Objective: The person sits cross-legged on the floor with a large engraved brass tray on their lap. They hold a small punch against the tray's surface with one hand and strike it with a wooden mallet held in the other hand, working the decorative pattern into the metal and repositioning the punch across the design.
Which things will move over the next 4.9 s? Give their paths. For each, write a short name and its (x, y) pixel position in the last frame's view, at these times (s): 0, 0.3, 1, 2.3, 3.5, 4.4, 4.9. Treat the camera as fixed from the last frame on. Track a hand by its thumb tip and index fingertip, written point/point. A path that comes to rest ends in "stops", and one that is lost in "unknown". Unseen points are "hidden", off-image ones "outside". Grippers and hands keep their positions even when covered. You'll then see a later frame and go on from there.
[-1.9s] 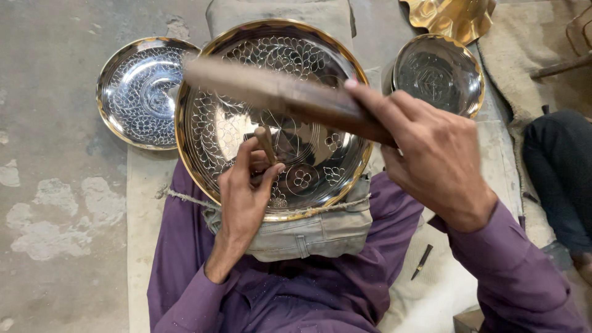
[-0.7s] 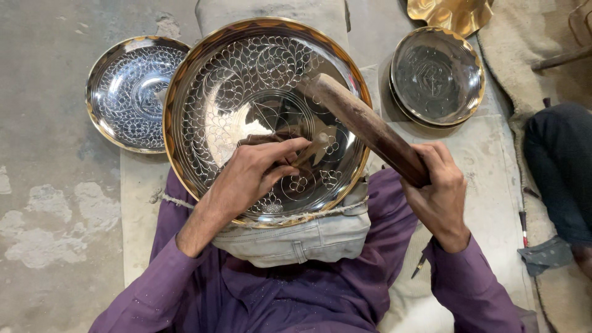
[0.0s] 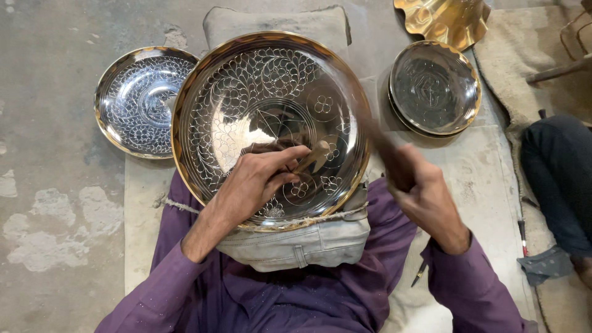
long wooden mallet: (384, 143) (358, 153) (377, 181) (370, 110) (325, 100) (360, 145) (356, 147)
small engraving punch: (310, 158) (315, 165) (321, 186) (296, 158) (299, 153) (300, 159) (306, 165)
left hand: (296, 179)/(307, 145) (298, 184)/(316, 151) (290, 190)/(328, 174) (285, 179)/(291, 150) (293, 177)/(298, 147) (294, 182)/(305, 150) (294, 186)/(306, 154)
right hand: (391, 175)/(389, 150) (393, 179)/(397, 160) (380, 199)/(386, 189) (383, 160)/(393, 136) (359, 149)/(367, 120) (392, 160)/(390, 137) (391, 167)/(392, 142)

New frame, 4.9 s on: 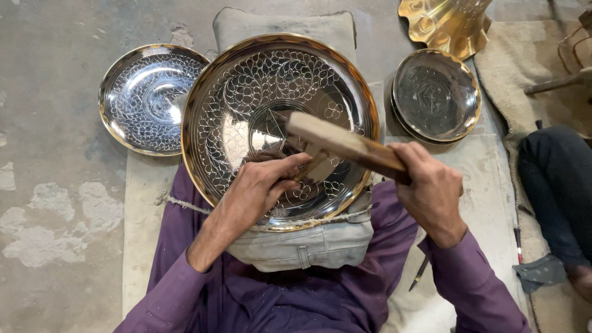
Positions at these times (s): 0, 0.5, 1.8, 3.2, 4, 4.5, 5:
long wooden mallet: (359, 151) (361, 161) (426, 176) (322, 127) (367, 151) (358, 148) (366, 148)
small engraving punch: (309, 166) (315, 173) (317, 183) (259, 170) (298, 158) (299, 165) (306, 162)
left hand: (296, 188)/(309, 156) (296, 192)/(319, 162) (287, 193)/(314, 168) (276, 187)/(259, 167) (291, 184)/(293, 148) (293, 183)/(302, 155) (294, 186)/(301, 153)
right hand: (392, 171)/(394, 147) (390, 179)/(392, 163) (384, 194)/(388, 179) (364, 132)/(339, 103) (403, 175)/(385, 134) (397, 163)/(385, 127) (401, 173)/(392, 135)

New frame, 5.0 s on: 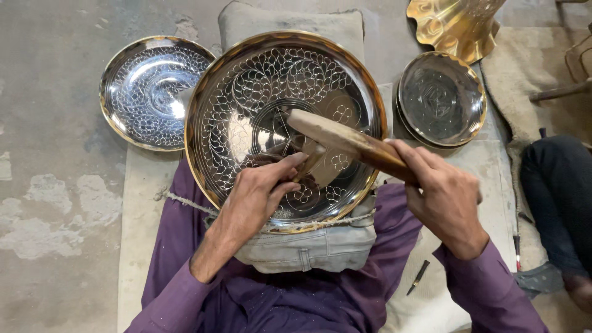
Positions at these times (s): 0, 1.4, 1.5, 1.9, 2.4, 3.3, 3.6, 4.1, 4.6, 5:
long wooden mallet: (370, 151) (399, 209) (395, 214) (415, 181) (404, 137) (365, 144) (358, 137) (369, 147) (373, 105) (360, 134)
small engraving punch: (309, 163) (325, 189) (326, 196) (301, 163) (303, 166) (290, 166) (277, 166) (284, 169) (288, 166) (288, 164)
left hand: (296, 186)/(304, 153) (297, 201)/(324, 181) (297, 202)/(325, 190) (293, 190)/(300, 155) (292, 191)/(299, 156) (285, 188)/(282, 156) (283, 188)/(278, 160) (289, 189)/(281, 158) (288, 190)/(287, 160) (289, 192)/(285, 161)
right hand: (404, 177)/(397, 139) (396, 218)/(405, 206) (398, 219)/(415, 209) (407, 213)/(422, 189) (415, 182)/(429, 142) (400, 155)/(377, 116) (393, 143)/(369, 110) (408, 156)/(374, 121) (405, 162)/(392, 116) (402, 155)/(386, 113)

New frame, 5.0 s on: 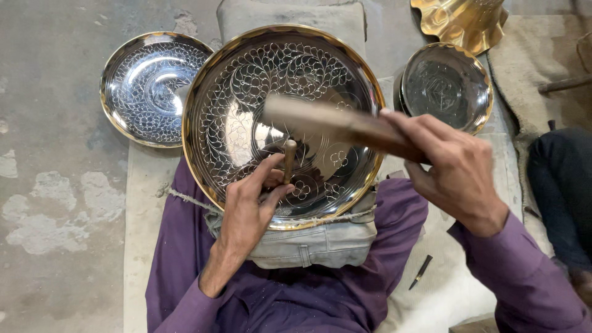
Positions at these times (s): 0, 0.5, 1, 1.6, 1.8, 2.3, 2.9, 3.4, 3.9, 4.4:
long wooden mallet: (361, 130) (378, 154) (415, 207) (375, 173) (425, 115) (367, 152) (352, 118) (381, 154) (386, 171) (402, 147)
small engraving punch: (289, 160) (311, 170) (328, 196) (302, 168) (299, 166) (293, 168) (271, 169) (307, 169) (314, 173) (301, 164)
left hand: (290, 188)/(286, 157) (298, 192)/(310, 161) (298, 206)/(329, 187) (293, 191)/(303, 163) (291, 191)/(294, 157) (291, 193)/(287, 160) (283, 193)/(268, 165) (292, 193)/(305, 159) (292, 192)/(311, 160) (289, 189)/(295, 159)
right hand: (404, 150)/(387, 108) (409, 178)/(409, 140) (400, 218)/(416, 201) (407, 193)/(409, 162) (410, 172)/(436, 126) (398, 167)/(377, 126) (395, 155)/(369, 108) (411, 193)/(403, 147) (399, 206)/(411, 167) (400, 190)/(412, 146)

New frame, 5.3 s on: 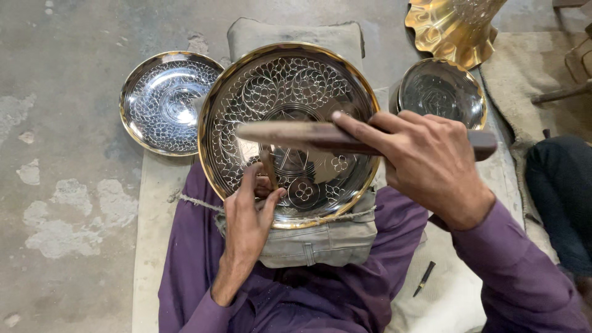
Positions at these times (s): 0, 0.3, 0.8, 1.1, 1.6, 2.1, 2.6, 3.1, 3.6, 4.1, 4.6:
long wooden mallet: (356, 138) (357, 144) (372, 156) (394, 150) (403, 182) (399, 114) (586, 188) (448, 111) (447, 153) (412, 147) (378, 126)
small engraving punch: (269, 168) (285, 169) (297, 168) (310, 175) (254, 162) (195, 146) (354, 150) (200, 157) (180, 167) (283, 168) (290, 171)
large engraved brass tray: (290, 135) (290, 135) (290, 135) (290, 135) (290, 135) (292, 135) (504, 133) (309, 119) (295, 139) stops
left hand: (281, 189)/(267, 166) (287, 186)/(285, 161) (293, 194)/(293, 161) (297, 197)/(306, 168) (267, 172)/(268, 149) (209, 140)/(208, 142) (343, 143)/(355, 121) (216, 152)/(209, 136) (190, 171)/(191, 159) (294, 193)/(278, 161) (297, 192)/(290, 165)
right hand: (375, 138)/(346, 110) (397, 160)/(364, 120) (403, 178)/(383, 133) (398, 193)/(400, 159) (390, 216)/(397, 198) (366, 159)/(384, 125) (567, 155)/outside (393, 152)/(414, 137) (401, 184)/(417, 166) (368, 214)/(376, 191) (390, 185)/(402, 143)

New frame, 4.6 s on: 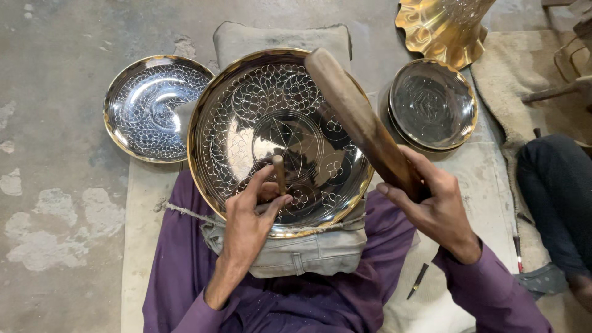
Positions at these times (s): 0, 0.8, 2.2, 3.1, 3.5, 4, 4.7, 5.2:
long wooden mallet: (368, 130) (345, 150) (364, 181) (367, 231) (404, 191) (398, 164) (376, 153) (341, 136)
small engraving punch: (280, 176) (284, 178) (307, 188) (317, 215) (296, 188) (309, 194) (299, 191) (277, 190)
left hand: (288, 197)/(280, 169) (287, 198)/(280, 169) (298, 209)/(306, 175) (297, 218)/(324, 204) (292, 215)/(295, 178) (298, 218)/(310, 183) (290, 216)/(293, 183) (284, 215)/(272, 184)
right hand: (381, 189)/(393, 146) (380, 157)/(347, 132) (397, 217)/(386, 169) (384, 261)/(391, 229) (403, 235)/(425, 196) (406, 213)/(417, 171) (402, 194)/(393, 142) (386, 160)/(364, 120)

